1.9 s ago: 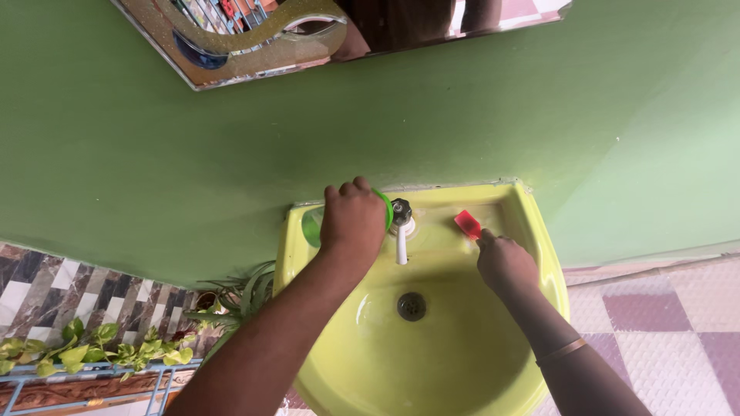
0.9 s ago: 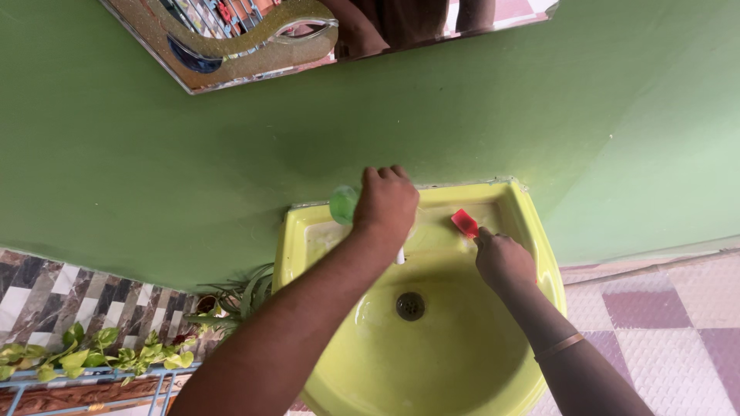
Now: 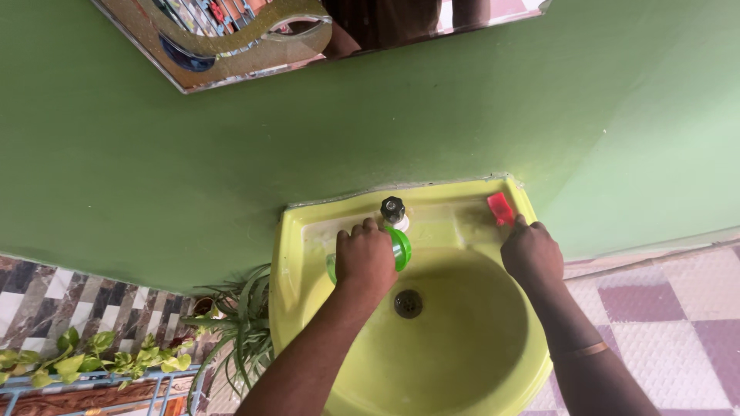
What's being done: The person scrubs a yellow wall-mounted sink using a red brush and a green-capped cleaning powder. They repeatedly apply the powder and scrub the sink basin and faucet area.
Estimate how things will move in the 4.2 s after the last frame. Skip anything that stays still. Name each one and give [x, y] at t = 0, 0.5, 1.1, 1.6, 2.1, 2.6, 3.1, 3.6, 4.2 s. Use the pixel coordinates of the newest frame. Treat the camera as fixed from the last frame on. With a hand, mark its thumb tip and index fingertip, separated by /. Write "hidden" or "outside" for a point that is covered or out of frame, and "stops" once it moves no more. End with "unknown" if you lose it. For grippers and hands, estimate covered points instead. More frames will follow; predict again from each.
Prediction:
clear bottle with green cap: [370, 257] [423, 264] [358, 255] [363, 239] [371, 237] [422, 223] [427, 223] [423, 242] [411, 254]
red scrub brush: [505, 216] [506, 216] [502, 230] [501, 230] [499, 229] [526, 218] [533, 225] [514, 225] [496, 216]
left hand: [384, 268]/[375, 242] [435, 278]/[427, 250] [372, 267]/[360, 243] [374, 232]/[372, 229] [382, 232]/[382, 229] [436, 214]/[432, 209] [432, 240]/[419, 211] [446, 251]/[426, 217] [434, 265]/[397, 228]
right hand: [519, 231]/[518, 225] [520, 230]/[516, 223] [522, 248]/[511, 233] [520, 245]/[510, 232] [519, 245]/[509, 229] [536, 236]/[533, 222] [547, 245]/[545, 230] [526, 240]/[522, 226] [508, 230]/[504, 228]

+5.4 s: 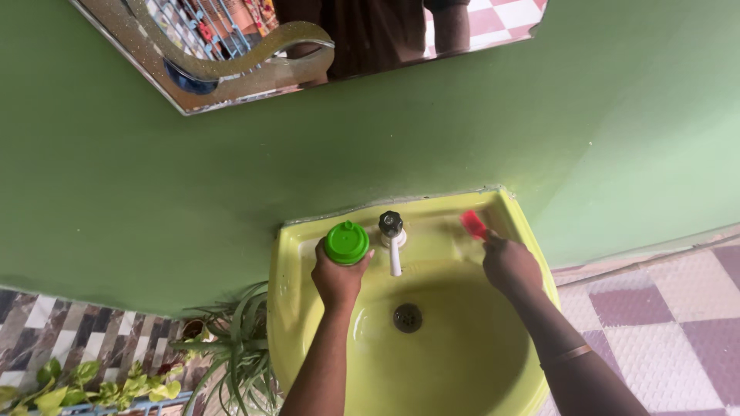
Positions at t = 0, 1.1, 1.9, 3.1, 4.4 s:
red scrub brush: [480, 231] [427, 265] [485, 231] [481, 285] [475, 295]
right hand: [487, 247]/[483, 238] [438, 272]/[441, 273] [494, 249]/[491, 233] [492, 305]/[490, 286] [493, 297]/[493, 297]

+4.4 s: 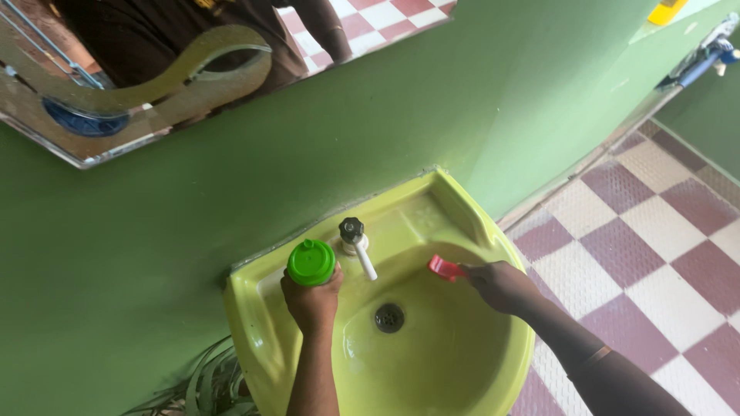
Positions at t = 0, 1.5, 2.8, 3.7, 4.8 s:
red scrub brush: [452, 270] [443, 200] [425, 210] [419, 294] [419, 214]
left hand: [338, 265]/[308, 262] [342, 266]/[316, 264] [344, 263]/[317, 259] [349, 263]/[329, 259] [345, 266]/[318, 264]
right hand: [469, 266]/[467, 266] [451, 216]/[447, 206] [438, 224]/[431, 219] [430, 285]/[419, 278] [427, 227]/[422, 210]

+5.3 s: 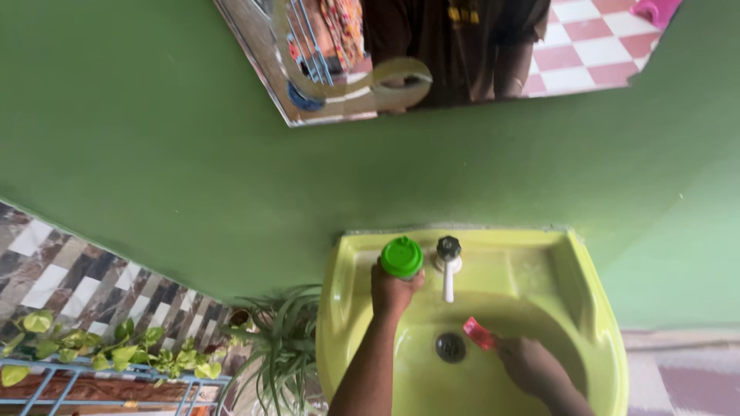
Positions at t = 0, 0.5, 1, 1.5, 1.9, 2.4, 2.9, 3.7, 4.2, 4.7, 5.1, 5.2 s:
clear bottle with green cap: [401, 263] [398, 265] [418, 269] [470, 265] [492, 260] [471, 241] [441, 245] [436, 268] [402, 279] [418, 326] [427, 338] [424, 333]
red scrub brush: [486, 339] [500, 321] [540, 300] [564, 313] [567, 315] [565, 313] [551, 295] stops
left hand: [422, 270]/[401, 258] [421, 278]/[395, 260] [428, 298]/[405, 264] [463, 287]/[457, 260] [486, 281]/[483, 257] [473, 254]/[470, 233] [438, 258]/[434, 243] [429, 292]/[421, 262] [404, 303]/[391, 277] [434, 342]/[409, 334] [444, 337]/[425, 342] [441, 334]/[422, 337]
right hand: [501, 349]/[493, 339] [517, 341]/[511, 319] [553, 322]/[552, 302] [573, 331]/[575, 315] [573, 335]/[577, 317] [572, 331]/[574, 314] [560, 312]/[558, 297] [561, 307]/[552, 302] [560, 309]/[556, 300] stops

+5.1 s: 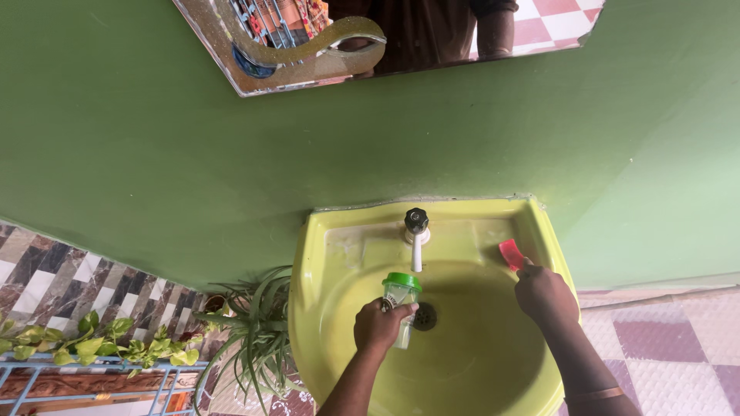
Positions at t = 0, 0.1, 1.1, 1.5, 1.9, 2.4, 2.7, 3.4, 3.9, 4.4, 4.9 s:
clear bottle with green cap: [399, 309] [396, 305] [386, 308] [388, 313] [383, 307] [366, 292] [387, 282] [367, 254] [365, 235] [365, 236] [359, 233]
red scrub brush: [516, 261] [516, 261] [515, 258] [515, 258] [514, 258] [515, 259] [524, 253] [468, 255] [466, 233] [493, 239] [494, 237]
left hand: [415, 306]/[398, 313] [412, 304]/[394, 308] [401, 321]/[380, 318] [400, 327]/[379, 319] [396, 320]/[377, 318] [382, 300]/[358, 298] [407, 294]/[385, 289] [391, 258]/[365, 239] [386, 243]/[362, 229] [384, 244]/[357, 227] [379, 244]/[354, 225]
right hand: [524, 274]/[524, 259] [525, 274]/[523, 260] [525, 273]/[522, 264] [525, 272]/[522, 259] [524, 271]/[520, 263] [524, 273]/[522, 259] [535, 266]/[532, 256] [485, 268]/[476, 256] [472, 249]/[472, 246] [494, 252]/[492, 243] [482, 252]/[481, 246]

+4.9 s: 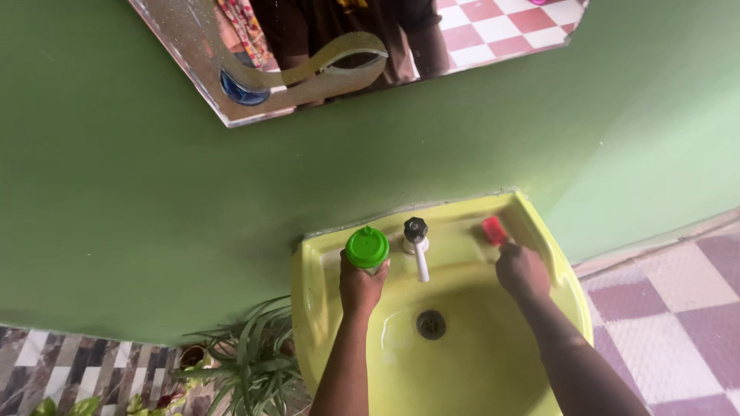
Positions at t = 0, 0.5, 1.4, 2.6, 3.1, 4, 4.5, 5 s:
clear bottle with green cap: [367, 254] [367, 258] [366, 261] [378, 251] [405, 225] [413, 229] [425, 225] [424, 223]
red scrub brush: [498, 236] [477, 255] [504, 240] [509, 260] [516, 254] [519, 245] stops
left hand: [389, 262]/[359, 248] [386, 266]/[356, 254] [388, 268]/[359, 257] [394, 266]/[364, 244] [399, 235]/[397, 212] [412, 239]/[410, 221] [427, 234]/[425, 218] [427, 223]/[427, 217]
right hand: [491, 252]/[486, 246] [500, 264]/[497, 261] [507, 258]/[510, 236] [517, 271]/[514, 261] [526, 265]/[520, 254] [532, 257]/[524, 243] stops

